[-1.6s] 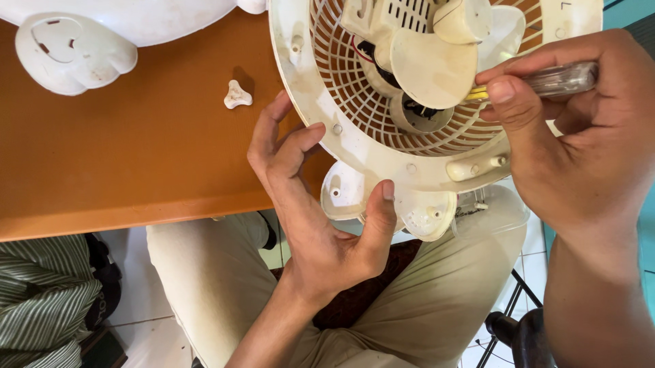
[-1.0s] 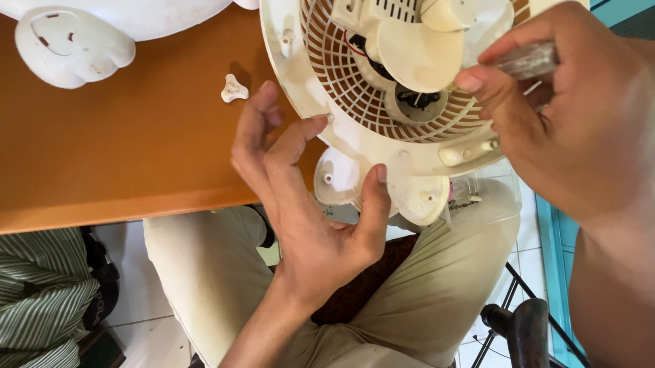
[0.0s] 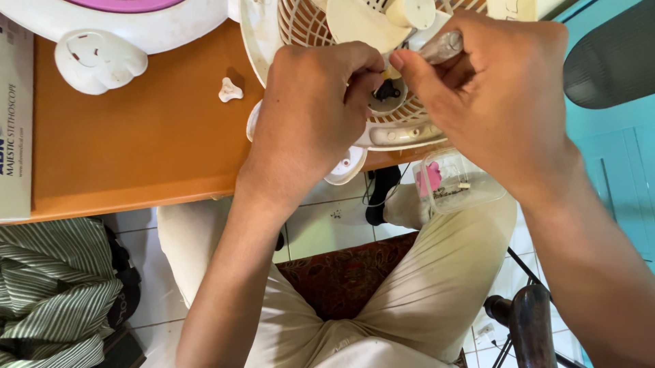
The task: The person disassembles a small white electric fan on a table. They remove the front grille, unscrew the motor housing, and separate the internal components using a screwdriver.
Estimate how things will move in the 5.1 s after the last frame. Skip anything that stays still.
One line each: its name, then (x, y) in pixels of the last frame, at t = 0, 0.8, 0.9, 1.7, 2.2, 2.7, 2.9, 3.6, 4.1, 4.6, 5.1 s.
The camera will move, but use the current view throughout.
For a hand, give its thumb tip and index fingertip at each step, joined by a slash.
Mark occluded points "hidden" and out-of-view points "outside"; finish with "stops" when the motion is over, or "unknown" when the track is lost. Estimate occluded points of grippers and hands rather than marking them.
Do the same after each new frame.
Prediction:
white fan housing with motor and blades: (379, 36) (373, 38) (376, 38) (380, 43) (374, 41) (381, 38) (384, 39) (367, 33) (356, 37) (362, 37) (364, 51)
clear and yellow screwdriver: (422, 56) (399, 33) (401, 36) (388, 33) (393, 38) (389, 38) (385, 36) (376, 41) (392, 43) (433, 26) (439, 59)
left hand: (375, 77)/(380, 64) (391, 63)/(378, 66) (389, 68)/(380, 64) (374, 56)/(376, 39) (399, 59)/(379, 51) (379, 63)/(360, 66) (374, 54)/(375, 43) (284, 76)/(225, 10) (354, 145)/(274, 92) (383, 154)/(315, 87) (402, 164)/(320, 110)
right hand: (399, 60)/(432, 66) (406, 62)/(415, 24) (400, 59)/(406, 31) (392, 48)/(438, 40) (429, 37)/(456, 41) (416, 71)/(456, 70) (414, 47)/(440, 37) (388, 31)/(392, 24) (387, 49)/(405, 32) (450, 28)/(455, 9) (448, 52)/(483, 48)

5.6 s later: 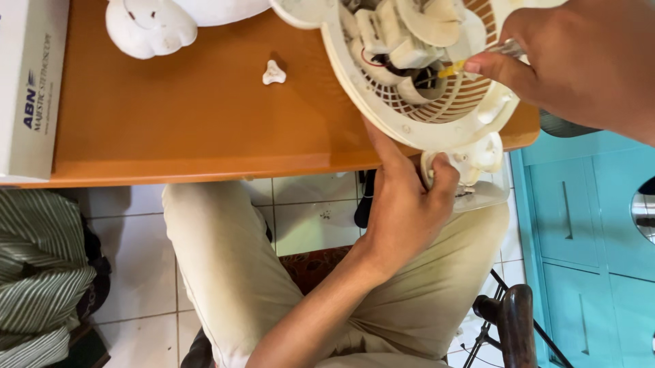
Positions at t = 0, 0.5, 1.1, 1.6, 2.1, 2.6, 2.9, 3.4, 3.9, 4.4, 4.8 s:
white fan housing with motor and blades: (420, 47) (437, 50) (432, 50) (436, 55) (437, 52) (437, 52) (436, 52) (445, 48) (444, 55) (451, 55) (453, 64)
clear and yellow screwdriver: (469, 63) (467, 59) (465, 69) (476, 70) (488, 68) (479, 68) (488, 79) (483, 69) (475, 82) (485, 83) (488, 93)
left hand: (446, 157)/(370, 102) (457, 168)/(384, 107) (456, 168)/(387, 107) (460, 171)/(384, 111) (464, 171)/(389, 107) (461, 175)/(387, 112) (459, 173)/(384, 112) (462, 178)/(395, 111) (465, 183)/(403, 120) (467, 190)/(401, 124) (413, 124)/(370, 65)
right hand: (486, 72)/(512, 50) (470, 61)/(510, 56) (474, 76)/(505, 70) (488, 78)/(488, 60) (492, 66)/(510, 56) (486, 82)/(501, 67) (494, 82)/(520, 68) (504, 77)/(517, 74) (500, 87)/(518, 68) (497, 95)/(517, 82) (501, 102)/(523, 93)

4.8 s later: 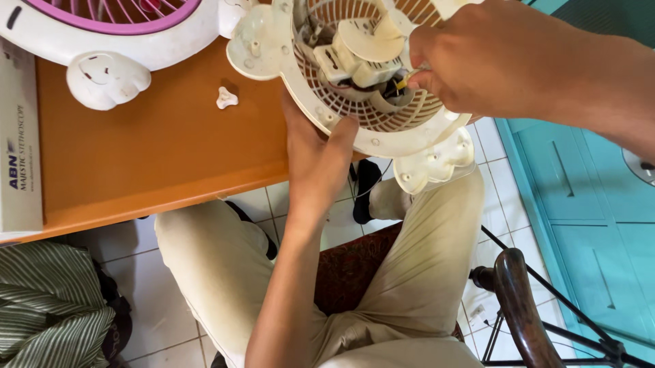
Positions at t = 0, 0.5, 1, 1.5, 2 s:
white fan housing with motor and blades: (370, 59) (379, 62) (360, 67) (363, 68) (356, 72)
clear and yellow screwdriver: (411, 78) (422, 79) (404, 65) (433, 48) hidden
left hand: (348, 119)/(301, 74) (357, 147)/(323, 80) (352, 140)/(312, 82) (363, 136)/(318, 83) (361, 129)/(306, 73)
right hand: (423, 83)/(442, 72) (417, 82)/(430, 84) (423, 80)/(425, 62) (414, 59)/(420, 51) unknown

